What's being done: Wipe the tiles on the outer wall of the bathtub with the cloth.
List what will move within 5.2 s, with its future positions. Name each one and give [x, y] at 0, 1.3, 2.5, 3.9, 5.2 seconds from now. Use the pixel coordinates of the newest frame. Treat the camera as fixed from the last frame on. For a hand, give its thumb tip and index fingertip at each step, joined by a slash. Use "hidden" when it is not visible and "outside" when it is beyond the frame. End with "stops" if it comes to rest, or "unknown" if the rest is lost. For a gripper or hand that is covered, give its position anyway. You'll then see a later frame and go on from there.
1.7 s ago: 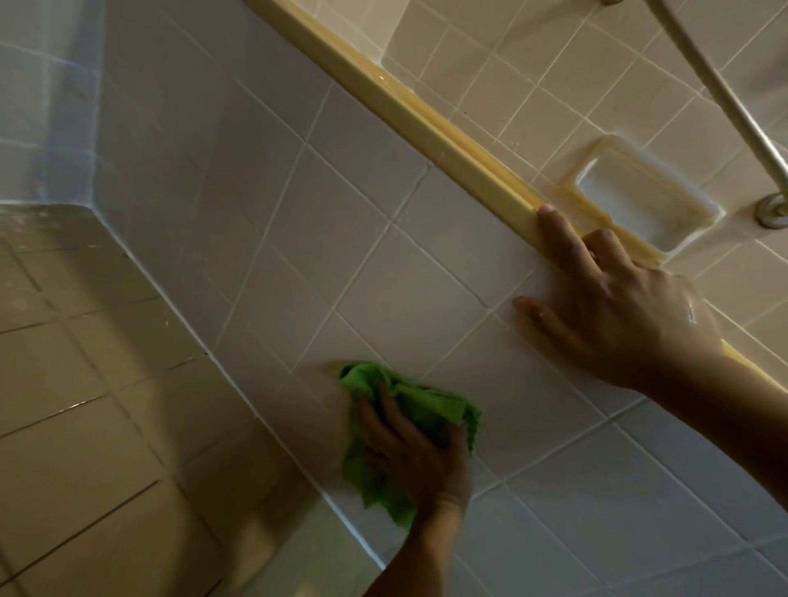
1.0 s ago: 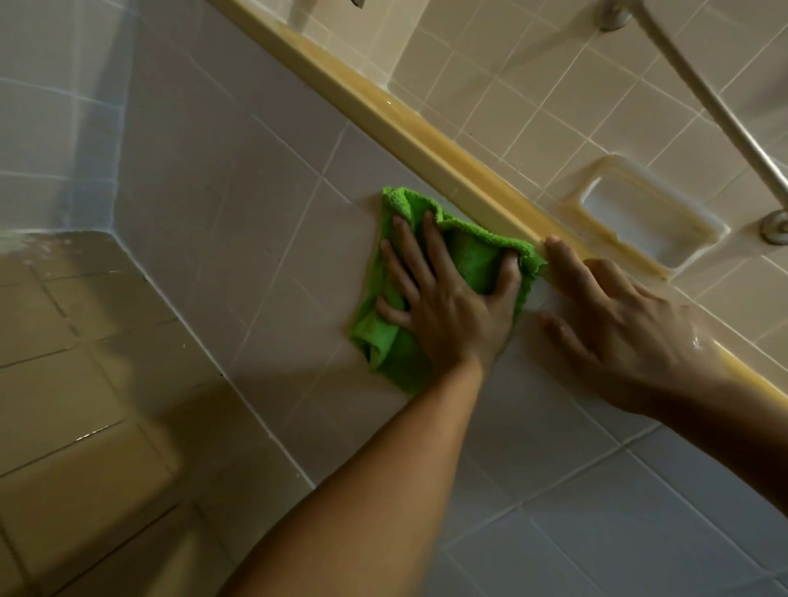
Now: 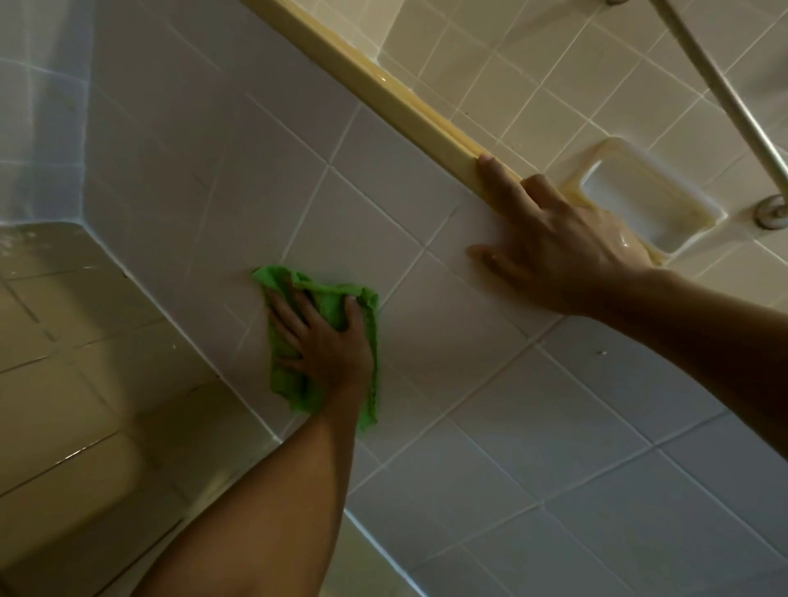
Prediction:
green cleaning cloth: [320, 345] [360, 249] [248, 272] [333, 217] [249, 333]
left hand: [350, 298]/[292, 289] [426, 219]/[351, 182] [272, 221]/[227, 218] [404, 186]/[348, 146] [264, 276]/[221, 286]
right hand: [479, 249]/[494, 151] [459, 231]/[473, 136] [378, 176]/[384, 74] [411, 142]/[399, 79] [332, 117]/[329, 26]

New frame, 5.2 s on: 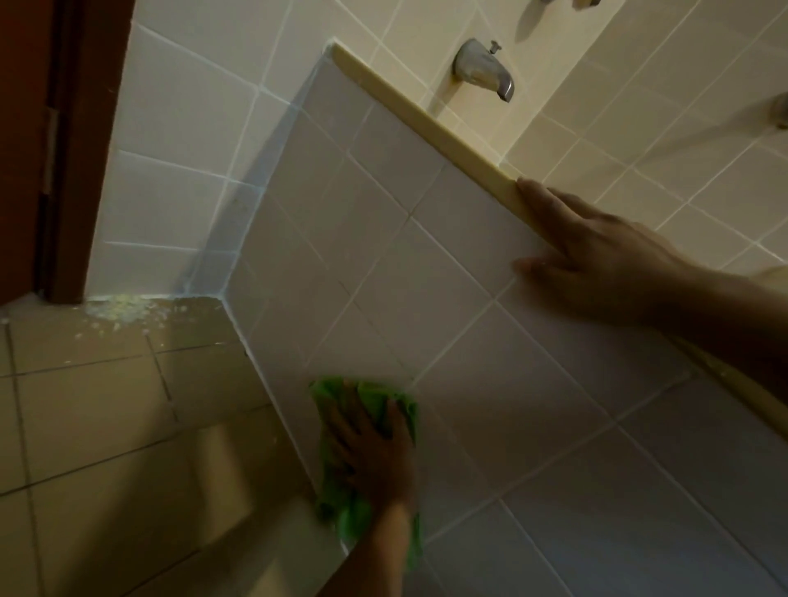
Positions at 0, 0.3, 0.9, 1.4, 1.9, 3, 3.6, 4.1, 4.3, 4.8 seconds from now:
green cleaning cloth: [366, 462] [344, 484] [438, 343] [419, 241] [337, 312] [347, 398] [394, 259] [418, 233] [404, 209] [323, 267]
left hand: [394, 400]/[342, 395] [350, 413]/[316, 411] [515, 314]/[457, 269] [487, 191]/[432, 158] [367, 256]/[329, 252] [379, 360]/[347, 345] [441, 233]/[400, 185] [475, 207]/[432, 162] [463, 182]/[420, 136] [348, 219]/[310, 207]
right hand: [518, 261]/[525, 173] [501, 250]/[509, 161] [516, 218]/[501, 161] [501, 212]/[500, 160] [464, 206]/[469, 134] [453, 193]/[452, 122] [484, 193]/[471, 130] [485, 163]/[470, 130] [467, 153]/[454, 123] [419, 136]/[414, 98]

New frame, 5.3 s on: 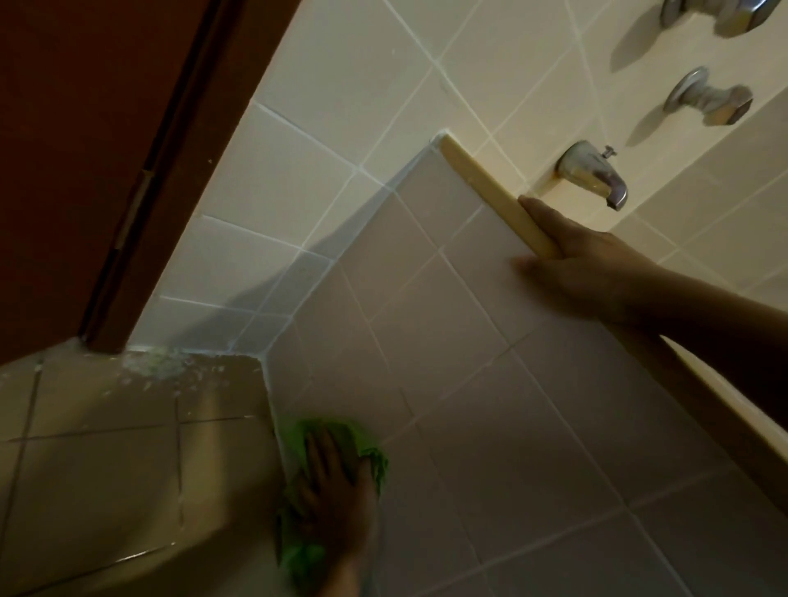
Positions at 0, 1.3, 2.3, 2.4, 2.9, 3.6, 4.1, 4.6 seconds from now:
green cleaning cloth: [327, 495] [446, 264] [303, 459] [314, 463] [424, 324] [408, 216] [344, 304] [295, 365]
left hand: [361, 463]/[341, 459] [509, 217]/[470, 186] [323, 423]/[325, 432] [332, 424]/[328, 430] [485, 273]/[441, 241] [446, 154]/[400, 171] [344, 242]/[311, 280] [299, 309]/[288, 327]
right hand: [515, 251]/[522, 189] [578, 239]/[551, 223] [508, 242]/[519, 189] [503, 246]/[516, 187] [534, 210]/[518, 191] [532, 211]/[513, 192] [522, 209]/[507, 185] [519, 212]/[507, 186]

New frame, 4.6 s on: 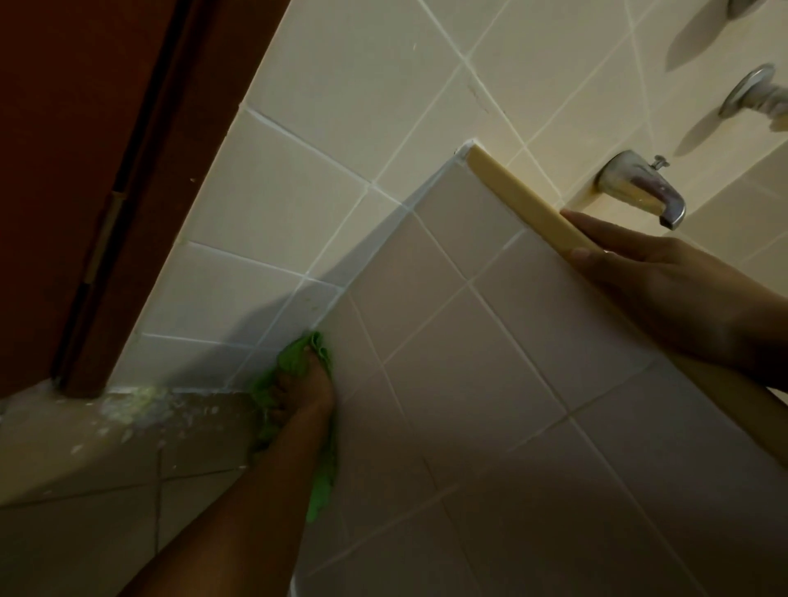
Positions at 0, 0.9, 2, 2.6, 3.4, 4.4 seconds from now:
green cleaning cloth: [298, 406] [445, 424] outside outside outside outside
left hand: [304, 342]/[292, 361] [446, 390]/[427, 344] [470, 476]/[507, 494] [566, 502]/[561, 458] [567, 486]/[559, 476] [541, 413]/[539, 384]
right hand: [577, 238]/[557, 206] [584, 256]/[571, 216] [710, 577]/[662, 571] [725, 522]/[712, 544] [707, 518]/[714, 507] [572, 450]/[551, 471]

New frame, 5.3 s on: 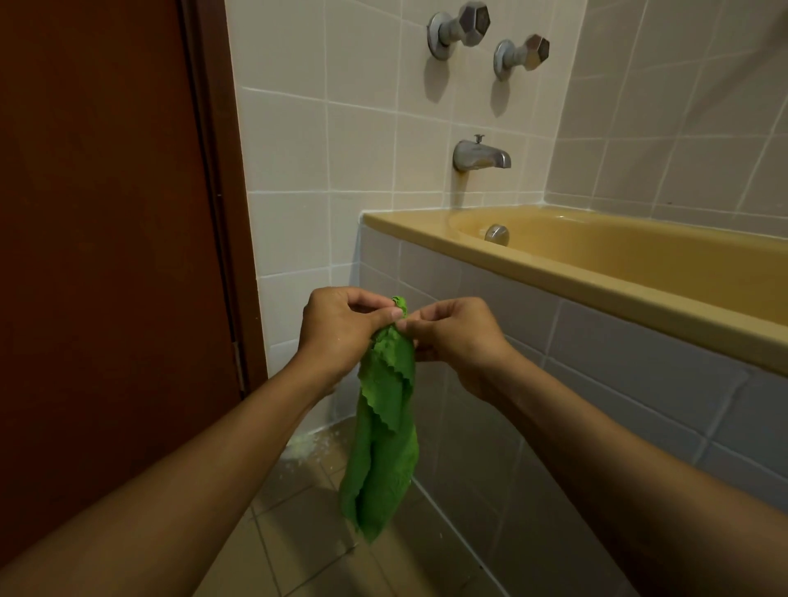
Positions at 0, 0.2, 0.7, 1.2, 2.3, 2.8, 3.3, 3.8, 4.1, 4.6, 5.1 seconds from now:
green cleaning cloth: [384, 418] [387, 419] [411, 443] [376, 383] [333, 431] [324, 428] [374, 474] [363, 446] [378, 438] [384, 470] [398, 383]
left hand: [401, 312]/[395, 306] [395, 311]/[392, 303] [406, 322]/[407, 317] [256, 308]/[266, 308] [168, 327]/[181, 324] [214, 285]/[229, 277] [357, 322]/[370, 309] [369, 309]/[359, 311] [376, 323]/[374, 320] [400, 312]/[387, 319] [325, 326]/[329, 329]
right hand: [400, 322]/[405, 333] [415, 312]/[406, 324] [429, 312]/[420, 314] [469, 293]/[455, 308] [483, 305]/[465, 302] [448, 294]/[437, 285] [379, 324]/[373, 292] [392, 322]/[391, 325] [391, 326]/[389, 302] [405, 307]/[408, 308] [436, 297]/[434, 287]

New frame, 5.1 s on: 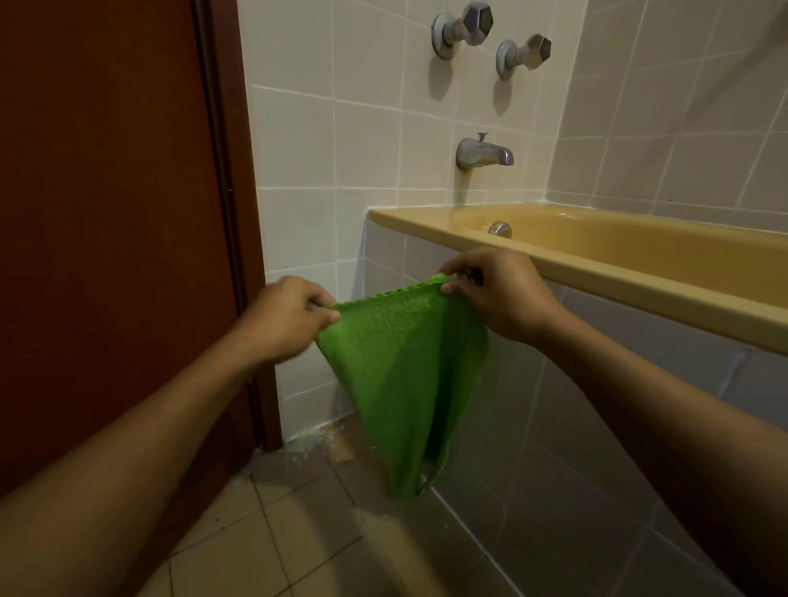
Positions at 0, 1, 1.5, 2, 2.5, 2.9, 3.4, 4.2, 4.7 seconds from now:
green cleaning cloth: [406, 369] [365, 401] [426, 443] [363, 407] [375, 405] [370, 447] [389, 398] [387, 420] [389, 431]
left hand: [335, 314]/[339, 318] [314, 317]/[305, 312] [399, 318]/[406, 316] [354, 293]/[364, 293] [356, 299]/[361, 299] [366, 303]/[369, 307] [391, 289]/[396, 291] [378, 292]/[390, 296] [391, 291]/[402, 298]
right hand: [443, 286]/[441, 276] [435, 291]/[423, 284] [419, 299]/[417, 286] [413, 299]/[414, 297] [404, 296]/[391, 266] [407, 308]/[406, 310] [414, 283]/[413, 292] [414, 294]/[415, 289] [413, 296]/[411, 293]

